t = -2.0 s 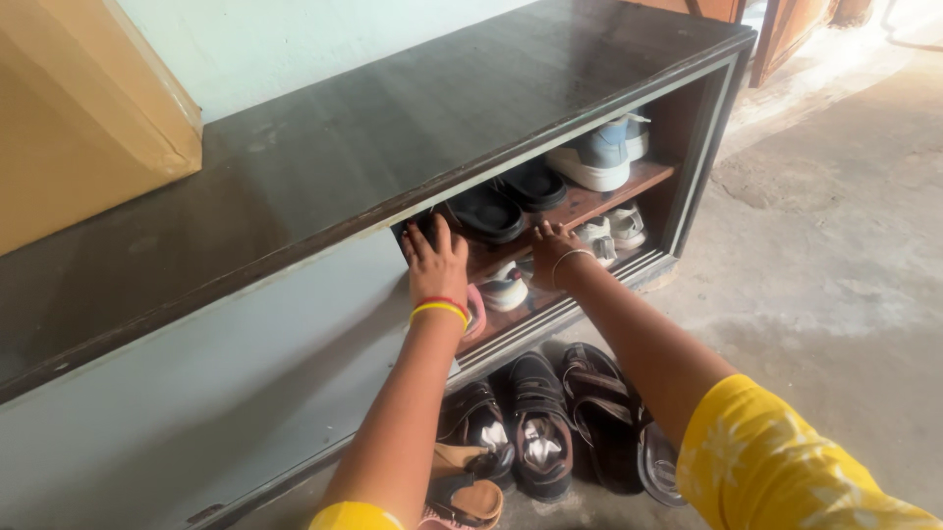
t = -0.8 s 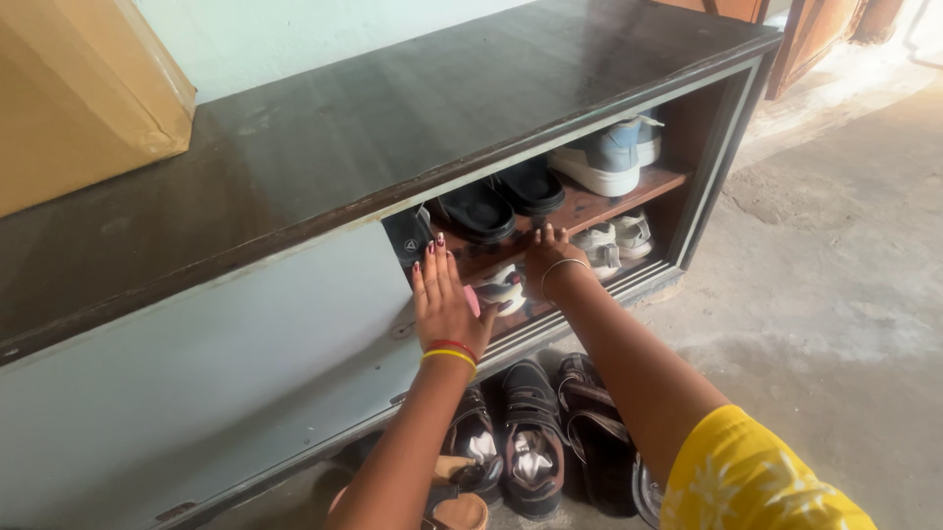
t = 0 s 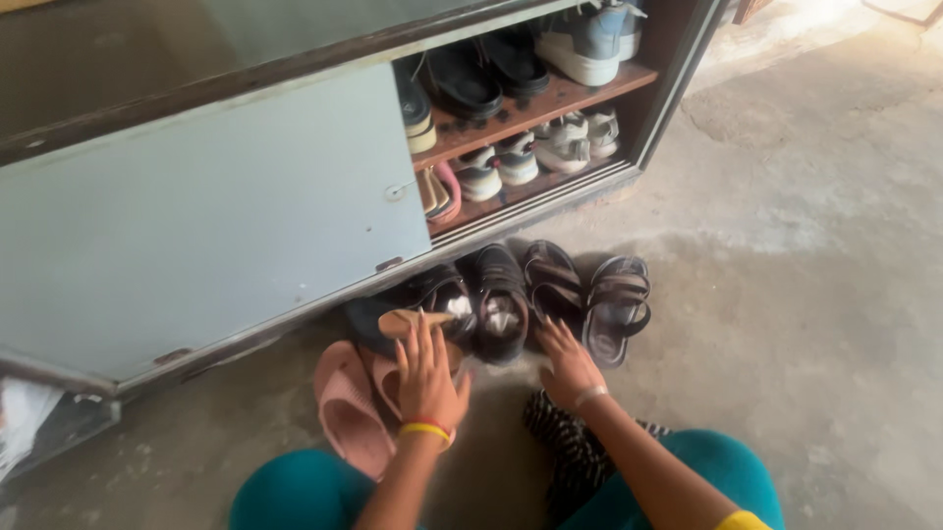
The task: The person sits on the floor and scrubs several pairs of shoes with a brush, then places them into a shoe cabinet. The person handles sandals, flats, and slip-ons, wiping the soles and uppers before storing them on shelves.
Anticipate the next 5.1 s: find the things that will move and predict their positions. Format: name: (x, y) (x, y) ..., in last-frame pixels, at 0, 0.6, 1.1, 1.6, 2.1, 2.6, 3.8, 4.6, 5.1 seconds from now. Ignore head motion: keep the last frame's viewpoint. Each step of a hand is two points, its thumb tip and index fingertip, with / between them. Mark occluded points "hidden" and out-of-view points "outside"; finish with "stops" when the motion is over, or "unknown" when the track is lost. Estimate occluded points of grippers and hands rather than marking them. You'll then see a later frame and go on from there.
black slingback flat with tan insole: (386, 333) (386, 333) (386, 333) (386, 333) (386, 333) (386, 333) (417, 376) (448, 395) (468, 418)
black and white striped cloth: (575, 445) (597, 458) (584, 447) (584, 459) (591, 455) (606, 462) stops
left hand: (471, 373)/(433, 324) (487, 445)/(461, 391) (492, 443)/(467, 389) (489, 437)/(477, 385) (495, 430)/(483, 385) (451, 376)/(422, 333) (456, 409)/(445, 391) (459, 406)/(418, 397) (448, 419)/(430, 390)
right hand: (540, 368)/(538, 327) (551, 442)/(549, 405) (622, 381)/(625, 354) (576, 371)/(611, 333) (586, 360)/(600, 333) (567, 409)/(552, 377) (569, 418)/(562, 391) (548, 429)/(546, 412) (550, 413)/(551, 401)

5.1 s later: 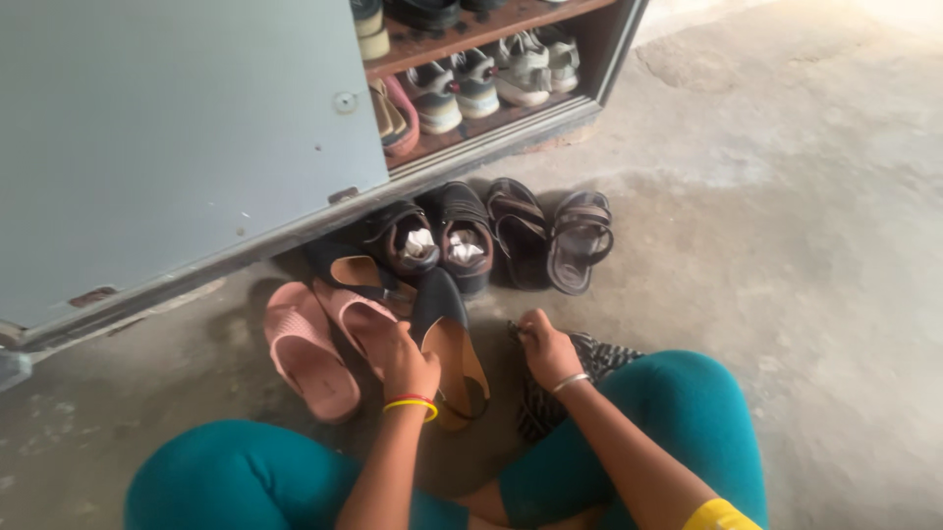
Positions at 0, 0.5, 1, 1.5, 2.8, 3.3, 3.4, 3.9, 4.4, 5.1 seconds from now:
black slingback flat with tan insole: (448, 346) (479, 372) (484, 351) (474, 343) (435, 326) (429, 327) (427, 327) (428, 320) (418, 319) (402, 331)
black and white striped cloth: (578, 374) (587, 364) (587, 361) (601, 364) (576, 376) (569, 378) (569, 379) (561, 377) stops
left hand: (427, 350)/(407, 323) (455, 367)/(459, 346) (465, 346)/(454, 316) (453, 355)/(457, 267) (448, 363)/(435, 289) (438, 361)/(418, 292) (437, 359)/(419, 292) (431, 353)/(420, 277) (423, 332)/(419, 276) (409, 366)/(397, 284)
right hand: (527, 334)/(528, 324) (492, 350)/(509, 338) (497, 338)/(504, 324) (495, 322)/(490, 310) (455, 331)/(448, 306) (449, 368)/(437, 348) (449, 358)/(438, 338) (446, 351)/(432, 318) (428, 362)/(429, 308) (431, 331)/(413, 296)

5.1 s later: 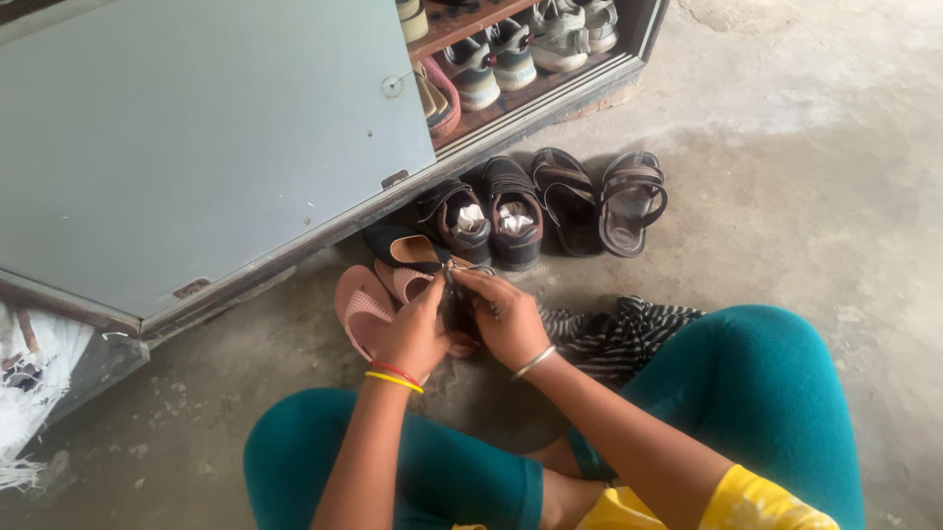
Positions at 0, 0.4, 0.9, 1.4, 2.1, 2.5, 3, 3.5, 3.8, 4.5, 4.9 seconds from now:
black slingback flat with tan insole: (455, 306) (465, 305) (467, 305) (476, 303) (479, 306) (481, 295) (473, 290) (469, 292) (468, 300) stops
black and white striped cloth: (607, 337) (613, 337) (613, 337) (628, 344) (611, 342) (616, 337) (604, 335) (599, 341) (600, 339) (611, 336) (614, 334)
left hand: (464, 339)/(447, 263) (473, 340)/(450, 264) (477, 342)/(463, 268) (479, 320)/(474, 260) (470, 326)/(480, 254) (477, 290)/(472, 258) (457, 288)/(450, 261) (441, 291)/(442, 263) (436, 284)/(437, 263) (442, 294)/(447, 268) (445, 299)/(448, 274)
right hand: (482, 305)/(463, 273) (489, 302)/(476, 275) (488, 324)/(480, 297) (490, 318)/(491, 284) (489, 344)/(497, 319) (486, 341)/(488, 311) (481, 331)/(468, 303) (471, 343)/(456, 317) (504, 346)/(489, 324) (498, 328)/(488, 305) (499, 314)/(485, 302)

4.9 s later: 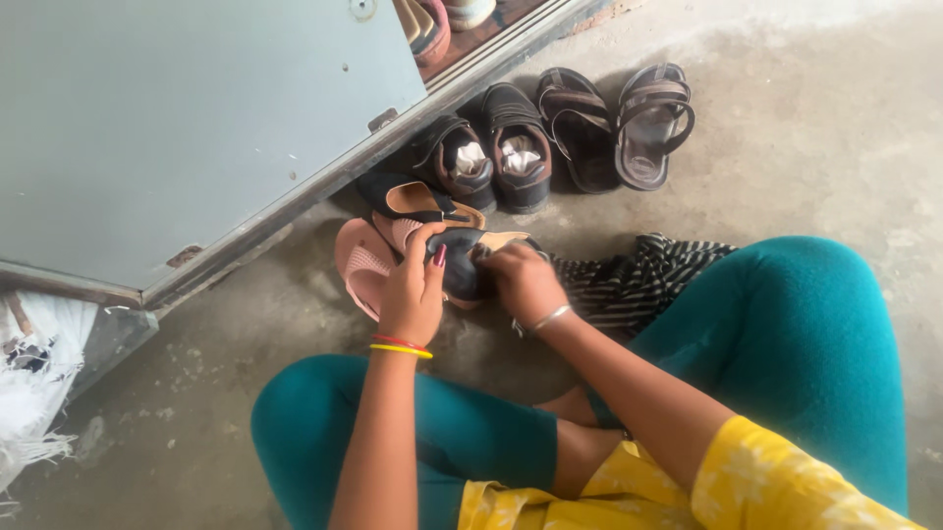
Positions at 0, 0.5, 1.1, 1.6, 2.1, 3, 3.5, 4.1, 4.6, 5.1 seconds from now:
black and white striped cloth: (626, 284) (629, 284) (624, 285) (624, 284) (620, 283) (644, 277) (640, 277) (627, 280) (632, 289) (631, 277)
left hand: (439, 256)/(441, 227) (456, 256)/(458, 228) (446, 257)/(445, 227) (451, 247)/(447, 220) (452, 244)/(450, 219) (429, 244)/(424, 218) (421, 244)/(402, 225) (419, 244)/(407, 219) (458, 264)/(415, 218) (478, 300)/(448, 226)
right hand: (501, 267)/(485, 255) (506, 252)/(485, 228) (571, 264)/(554, 248) (500, 281)/(483, 261) (501, 313)/(481, 269) (573, 286)/(558, 265) (553, 283)/(558, 272) (510, 321)/(506, 273) (546, 317)/(535, 295) (514, 306)/(493, 266)

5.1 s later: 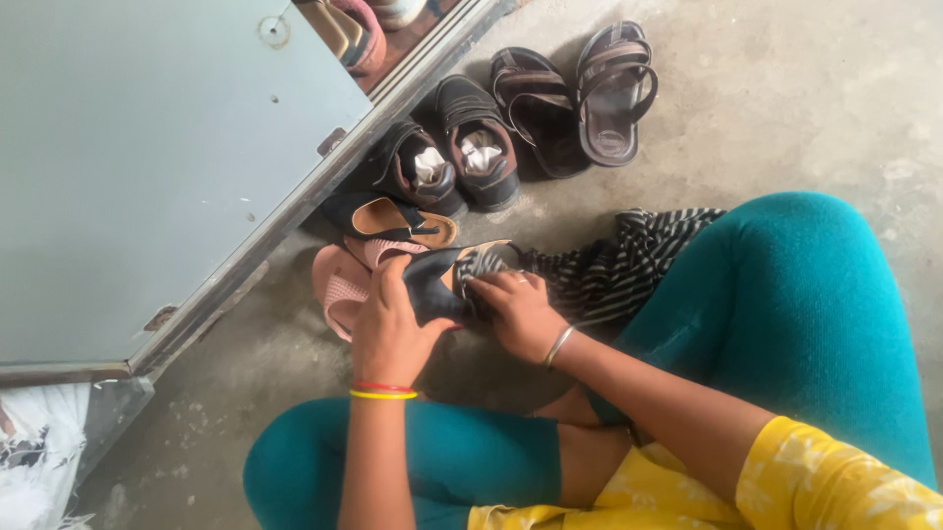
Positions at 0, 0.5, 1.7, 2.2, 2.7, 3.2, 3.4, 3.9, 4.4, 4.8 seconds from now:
black slingback flat with tan insole: (448, 281) (457, 289) (462, 285) (459, 291) (450, 291) (454, 293) (451, 292) (471, 299) (464, 297) (462, 298)
black and white striped cloth: (611, 266) (614, 269) (605, 270) (611, 274) (596, 285) (612, 284) (596, 289) (630, 278) (622, 275) (629, 268)
left hand: (455, 322)/(406, 255) (458, 336)/(416, 268) (456, 335)/(417, 279) (464, 334)/(413, 275) (461, 331)/(413, 279) (467, 334)/(414, 280) (448, 330)/(407, 278) (453, 341)/(437, 287) (445, 335)/(425, 281) (442, 334)/(431, 279)
right hand: (497, 315)/(468, 279) (494, 340)/(463, 285) (481, 327)/(463, 297) (505, 312)/(490, 294) (478, 340)/(441, 302) (498, 303)/(474, 274) (476, 349)/(443, 315) (556, 255)/(538, 229) (558, 291)/(535, 276) (529, 284)/(506, 247)

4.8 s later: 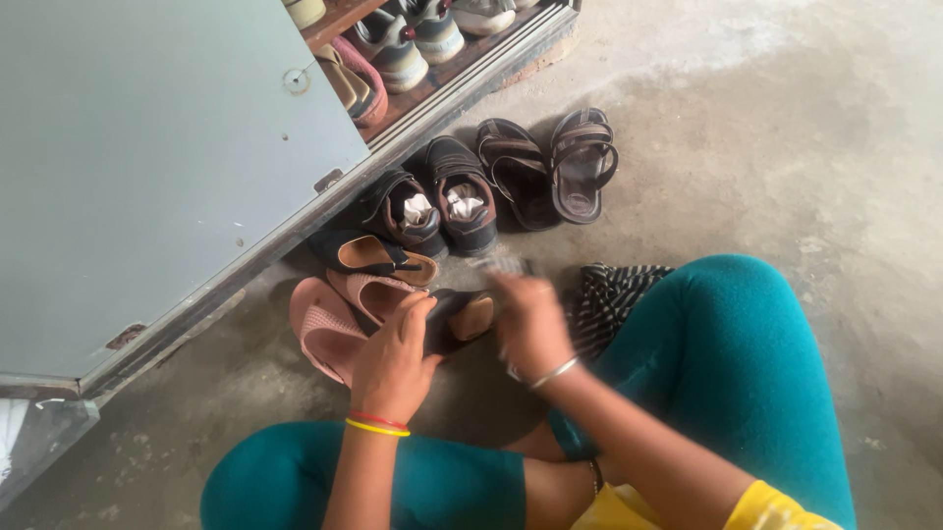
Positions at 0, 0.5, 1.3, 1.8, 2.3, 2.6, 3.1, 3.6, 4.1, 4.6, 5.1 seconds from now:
black slingback flat with tan insole: (454, 319) (440, 321) (446, 314) (447, 314) (449, 320) (444, 327) (457, 289) (447, 296) (437, 310) (424, 319) (424, 331)
black and white striped cloth: (604, 303) (571, 328) (566, 337) (565, 337) (571, 342) (578, 333) (606, 308) (589, 313) (588, 315) (584, 316) (568, 320)
left hand: (431, 355)/(428, 299) (417, 355)/(416, 298) (410, 349)/(414, 300) (412, 343)/(411, 297) (421, 358)/(410, 303) (442, 361)/(398, 307) (454, 272)/(425, 272) (429, 273)/(395, 283) (399, 299)/(374, 299) (394, 312)/(363, 327) (389, 342)/(361, 329)
right hand: (513, 314)/(495, 278) (462, 347)/(442, 305) (460, 384)/(420, 347) (458, 395)/(415, 346) (474, 394)/(433, 356) (504, 381)/(476, 344) (500, 319)/(492, 277) (494, 326)/(489, 294) (504, 325)/(486, 294) (502, 328)/(483, 291) (537, 304)/(526, 285)

